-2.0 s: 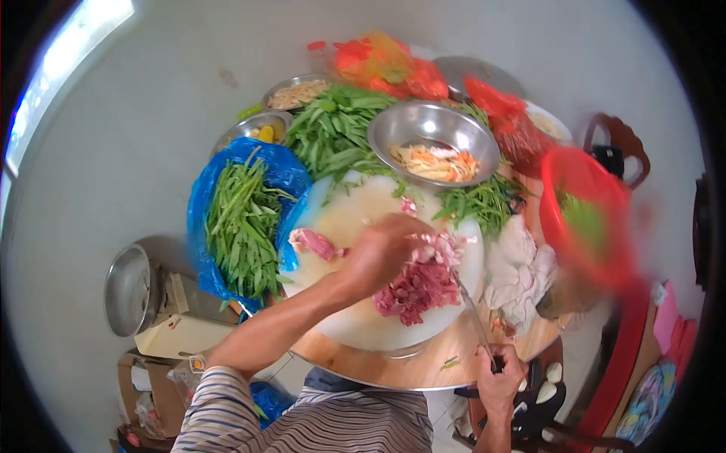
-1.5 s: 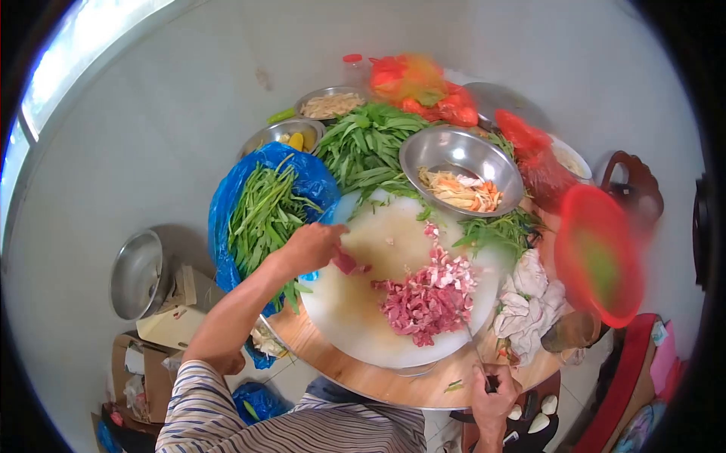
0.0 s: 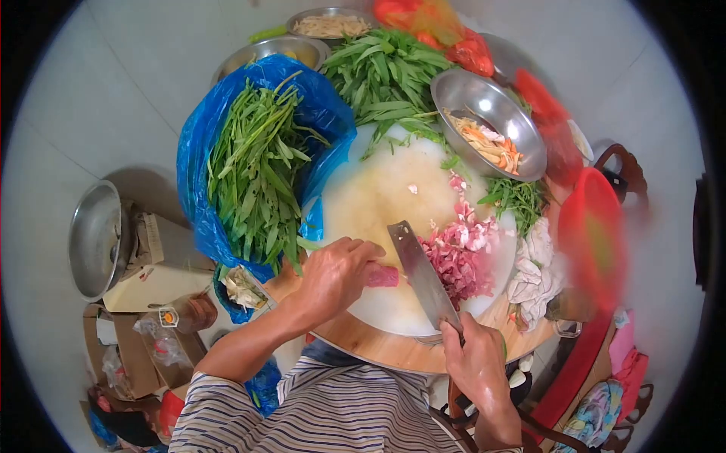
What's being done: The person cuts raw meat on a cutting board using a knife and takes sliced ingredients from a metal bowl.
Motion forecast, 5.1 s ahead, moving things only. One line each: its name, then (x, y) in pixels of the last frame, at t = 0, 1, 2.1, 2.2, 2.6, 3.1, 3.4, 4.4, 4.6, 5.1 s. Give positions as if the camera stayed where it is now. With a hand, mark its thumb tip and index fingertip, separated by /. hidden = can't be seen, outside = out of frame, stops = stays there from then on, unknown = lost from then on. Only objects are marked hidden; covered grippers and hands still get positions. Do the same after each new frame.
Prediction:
steel cleaver: (422, 274) (413, 240) (428, 277) (427, 276) (429, 277) (435, 279) (427, 286) (413, 307) (402, 272) (412, 310)
strip of raw meat with fat: (378, 275) (385, 276) (390, 281) (387, 288) (391, 282) (395, 304) (391, 301) (384, 294) stops
left hand: (373, 268)/(375, 254) (362, 297)/(387, 282) (381, 293)/(374, 263) (383, 314)/(378, 276) (385, 298)/(384, 251) (358, 317)/(396, 301) (350, 286)/(366, 265) (392, 327)/(411, 308) stops
right hand: (448, 326)/(457, 332) (433, 301)/(441, 305) (448, 327)/(456, 330) (446, 328)/(454, 331) (448, 328)/(456, 332) (456, 333)/(462, 338) (449, 340)/(457, 340) (459, 364)/(461, 357) (438, 328)/(442, 323) (455, 371)/(460, 364)

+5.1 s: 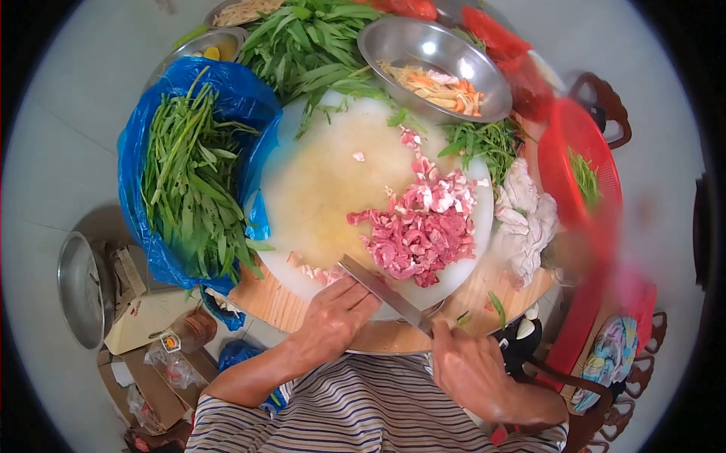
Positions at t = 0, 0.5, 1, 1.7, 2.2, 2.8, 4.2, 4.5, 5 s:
steel cleaver: (383, 292) (374, 286) (351, 229) (347, 230) (346, 265) (373, 289) (353, 271) (328, 258) (356, 278)
left hand: (364, 316)/(382, 291) (361, 316)/(376, 292) (361, 315)/(381, 295) (357, 317)/(377, 294) (356, 311)/(372, 289) (349, 309)/(366, 288) (343, 309)/(358, 289) (342, 309)/(359, 288) (337, 309)/(352, 291)
right hand: (445, 352)/(449, 343) (431, 340)/(436, 331) (398, 286)/(405, 284) (395, 286)/(405, 285) (399, 317)/(409, 312) (428, 348)/(432, 336) (405, 331)/(415, 325) (383, 317)/(391, 308) (406, 335)/(417, 331)

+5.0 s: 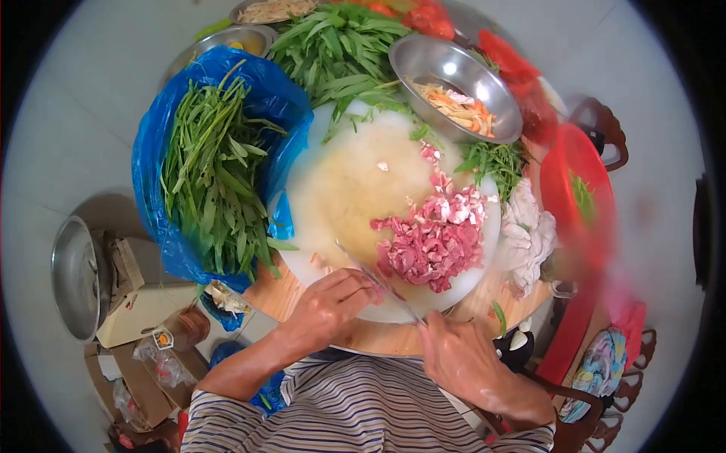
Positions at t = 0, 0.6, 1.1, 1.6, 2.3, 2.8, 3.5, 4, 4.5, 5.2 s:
steel cleaver: (379, 281) (364, 221) (344, 256) (368, 264) (380, 294) (364, 276) (464, 251) (429, 265) (422, 294) (393, 268)
strip of raw meat with fat: (371, 287) (368, 286) (356, 277) (357, 277) (357, 276) (360, 279) (372, 281) (381, 283) (353, 264) (348, 256)
left hand: (358, 311)/(375, 293) (352, 310)/(370, 287) (352, 309)/(369, 292) (339, 303)/(355, 286) (348, 306)/(364, 289) (345, 304)/(365, 292) (354, 296)/(371, 289) (361, 275)/(361, 247) (318, 270)/(328, 248) (355, 302)/(375, 284)
right hand: (425, 335)/(435, 332) (405, 281)/(415, 285) (391, 306)/(403, 304) (410, 316)/(423, 318) (433, 348)/(437, 331) (418, 325)/(423, 319) (480, 308)/(474, 304) (456, 312)/(459, 308) (458, 335)/(469, 332) (435, 315)/(448, 312)

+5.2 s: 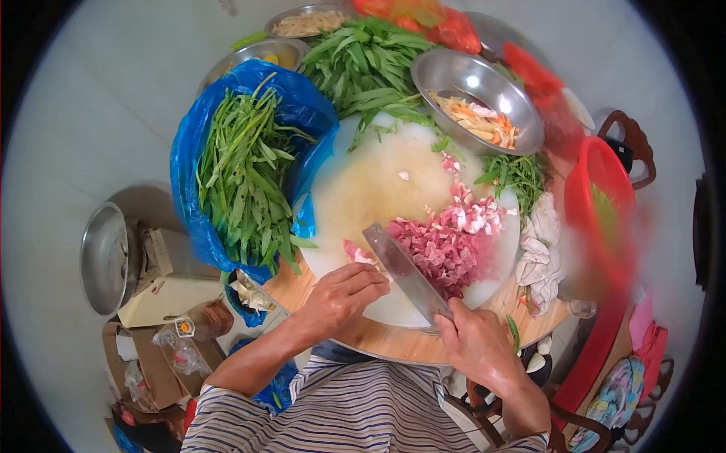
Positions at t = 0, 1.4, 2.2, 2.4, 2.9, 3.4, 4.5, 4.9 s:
steel cleaver: (405, 272) (412, 258) (408, 286) (404, 282) (409, 290) (398, 274) (394, 275) (357, 230)
left hand: (366, 302)/(386, 286) (374, 287)/(384, 284) (370, 289)/(378, 283) (369, 293)/(379, 282) (370, 288)/(378, 285) (368, 286)/(376, 284) (355, 282)/(374, 272) (356, 281)/(375, 272)
right hand: (441, 321)/(455, 320) (442, 317)/(453, 317) (443, 338)/(454, 337) (441, 335)/(452, 334) (446, 340)/(454, 336) (435, 324)/(443, 322) (434, 326)/(444, 323) (407, 290)/(409, 283)

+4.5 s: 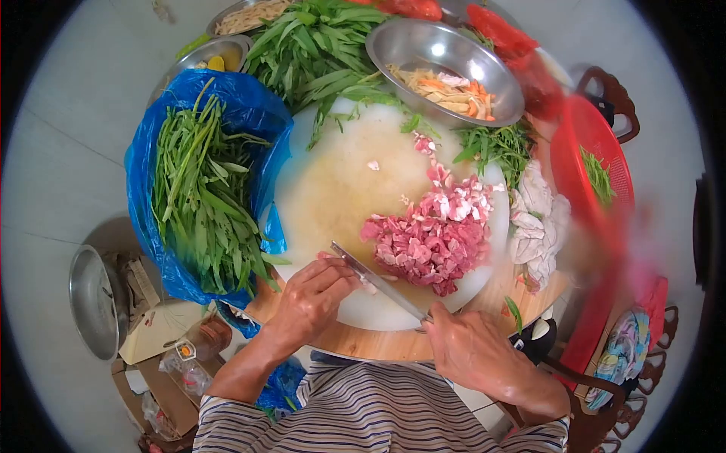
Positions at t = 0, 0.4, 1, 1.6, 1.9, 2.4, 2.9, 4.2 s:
steel cleaver: (378, 281) (330, 239) (392, 268) (380, 271) (374, 272) (376, 281) (369, 279) (349, 267)
strip of raw meat with fat: (349, 270) (345, 264) (345, 271) (342, 267) (342, 266) (338, 265) stops
left hand: (338, 293)/(357, 280) (339, 292)/(357, 280) (353, 296)/(359, 293) (354, 299)/(363, 293) (355, 296)/(362, 295) (354, 294)/(362, 294) (352, 301)/(362, 293) (353, 300)/(363, 294)
right hand: (429, 331)/(440, 325) (395, 297)/(396, 288) (439, 325)/(451, 321) unknown

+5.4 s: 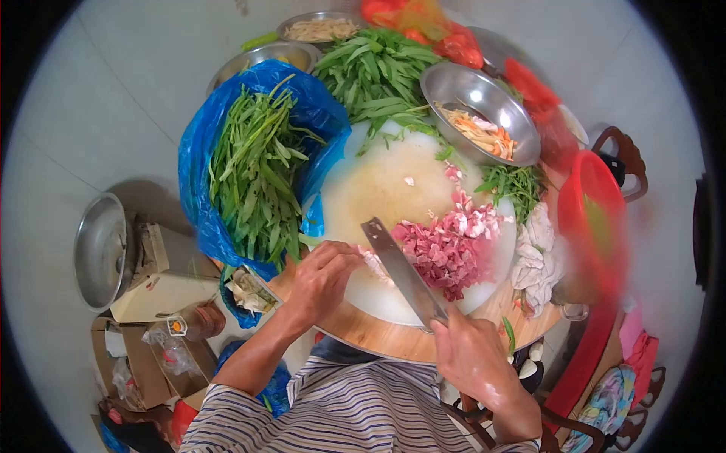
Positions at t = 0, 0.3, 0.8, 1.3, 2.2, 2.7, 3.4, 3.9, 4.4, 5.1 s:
steel cleaver: (402, 272) (385, 261) (365, 236) (401, 280) (346, 223) (410, 263) (441, 254) (390, 275) (365, 259) (377, 277)
strip of raw meat with fat: (370, 262) (367, 264) (367, 263) (367, 262) (363, 259) (361, 257) hidden hidden (380, 288) hidden
left hand: (352, 267)/(357, 263) (358, 271)/(367, 264) (356, 276)/(367, 271) (349, 265)/(353, 261) (347, 271)/(364, 262) (348, 263)/(356, 257) (371, 297)/(383, 286) (367, 300)/(384, 287) (362, 302)/(379, 287) (359, 303)/(378, 287)
right hand: (435, 327)/(447, 327) (417, 311)/(430, 312) (396, 284)/(407, 284) (434, 327)/(447, 319) (388, 282)/(391, 265) (436, 321)/(447, 327) (459, 311)/(463, 314) (421, 328)/(432, 330) (404, 312)/(418, 309) (425, 337)/(427, 325)

